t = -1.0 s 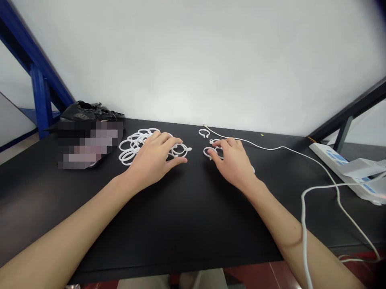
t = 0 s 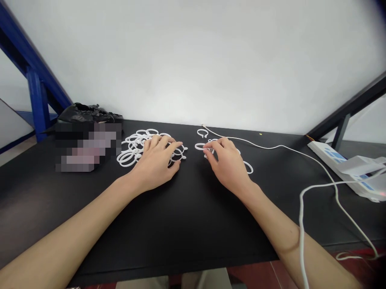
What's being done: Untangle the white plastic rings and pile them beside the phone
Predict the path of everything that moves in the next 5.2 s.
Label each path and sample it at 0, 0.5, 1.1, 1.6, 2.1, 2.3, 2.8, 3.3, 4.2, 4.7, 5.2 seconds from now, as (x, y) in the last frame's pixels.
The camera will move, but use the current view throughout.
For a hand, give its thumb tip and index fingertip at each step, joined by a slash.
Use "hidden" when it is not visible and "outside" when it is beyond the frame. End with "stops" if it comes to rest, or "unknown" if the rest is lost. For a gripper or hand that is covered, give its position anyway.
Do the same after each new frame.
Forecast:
white plastic ring: (201, 147) (193, 150) (195, 148) (199, 153) (197, 156) (193, 157) (187, 149) (190, 156) (168, 138) (167, 141) hidden
white plastic ring: (209, 153) (192, 156) (195, 151) (195, 161) (198, 164) (200, 153) (208, 153) (203, 159) (205, 160) (207, 158) (205, 163)
left hand: (179, 160)/(183, 146) (186, 159)/(189, 155) (187, 153)/(190, 157) (188, 156)/(193, 161) (188, 158)/(191, 162) (188, 158)/(189, 162) (186, 157)/(187, 160) (190, 163)/(192, 164) (168, 142)/(168, 144) (167, 143)/(170, 144) (178, 151)/(183, 148)
right hand: (206, 151)/(204, 150) (198, 155)/(193, 150) (190, 159)/(191, 157) (198, 157)/(191, 143) (198, 156)/(191, 155) (203, 150)/(199, 148) (211, 146)/(206, 144) (197, 153)/(193, 151) (204, 151)/(203, 148) (204, 155)/(204, 150) (205, 153)/(204, 155)

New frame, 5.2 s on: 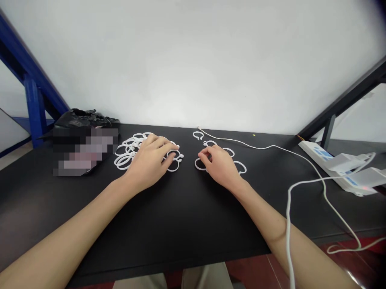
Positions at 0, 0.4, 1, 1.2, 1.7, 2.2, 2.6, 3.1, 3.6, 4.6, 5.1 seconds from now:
white plastic ring: (201, 164) (195, 168) (188, 160) (185, 155) (186, 158) (187, 161) (156, 141) (155, 138) hidden hidden hidden
white plastic ring: (210, 145) (210, 145) (210, 145) (210, 145) (210, 145) (210, 145) (210, 145) (212, 144) (195, 143) (195, 156) (194, 154)
left hand: (174, 153)/(179, 150) (186, 167)/(189, 166) (190, 167)/(187, 168) (186, 157)/(182, 160) (188, 165)/(185, 166) (190, 168)/(186, 168) (161, 139)/(161, 140) (157, 133)/(157, 136) (174, 147)/(176, 143) (189, 163)/(192, 161) (189, 159)/(190, 160)
right hand: (201, 154)/(200, 157) (196, 160)/(193, 162) (195, 149)/(192, 152) (191, 152)/(189, 152) (192, 151)/(190, 152) (193, 153)/(192, 156) (206, 145)/(204, 143) (212, 149)/(210, 147) (199, 149)/(196, 151) (199, 144)/(199, 151) (198, 144)/(198, 149)

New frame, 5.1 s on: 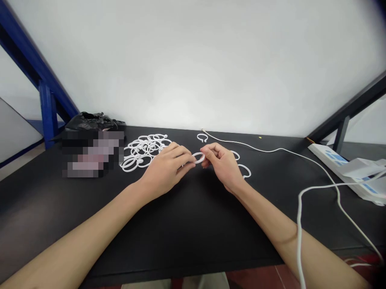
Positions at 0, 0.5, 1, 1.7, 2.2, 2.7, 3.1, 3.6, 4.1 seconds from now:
white plastic ring: (198, 158) (161, 138) (166, 140) hidden hidden hidden hidden hidden hidden
white plastic ring: (203, 137) (203, 137) (203, 137) (190, 150) (192, 156) (190, 157) (184, 150) (169, 141) hidden
white plastic ring: (233, 156) (233, 156) (233, 156) (233, 156) (233, 156) (233, 156) (233, 156) (225, 155) (217, 154)
left hand: (193, 163)/(194, 163) (161, 139)/(161, 142) (166, 141)/(171, 139) (187, 158)/(190, 158) (190, 159)/(192, 162) (187, 159)/(189, 163) (183, 154)/(183, 156) (173, 143)/(175, 145) (185, 152)/(188, 151)
right hand: (203, 147)/(202, 152) (197, 156)/(195, 159) (199, 153)/(199, 146) (198, 154)/(194, 151) (197, 149)/(197, 153) (196, 152)/(195, 155) (198, 152)/(197, 149) (215, 156)/(217, 155) (216, 157)/(212, 153)

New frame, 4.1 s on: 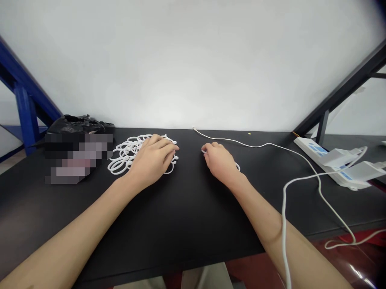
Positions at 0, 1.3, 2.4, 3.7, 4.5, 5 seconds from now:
white plastic ring: (207, 151) (181, 153) (170, 149) hidden hidden hidden
white plastic ring: (235, 167) (235, 167) hidden (180, 149) (181, 154) (179, 152)
left hand: (174, 151)/(178, 150) (182, 159)/(180, 163) (171, 151)/(177, 150) (177, 155)/(178, 158) (178, 160)/(179, 163) (176, 157)/(177, 162)
right hand: (206, 154)/(202, 151) (186, 148)/(184, 152) (193, 160)/(195, 157) (186, 151)/(186, 146) (180, 156)/(180, 153) (181, 154)/(181, 152)

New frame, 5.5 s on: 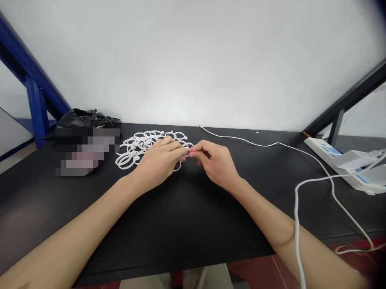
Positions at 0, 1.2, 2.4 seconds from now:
left hand: (184, 155)/(185, 160) (177, 153)/(177, 148) (178, 156)/(173, 147)

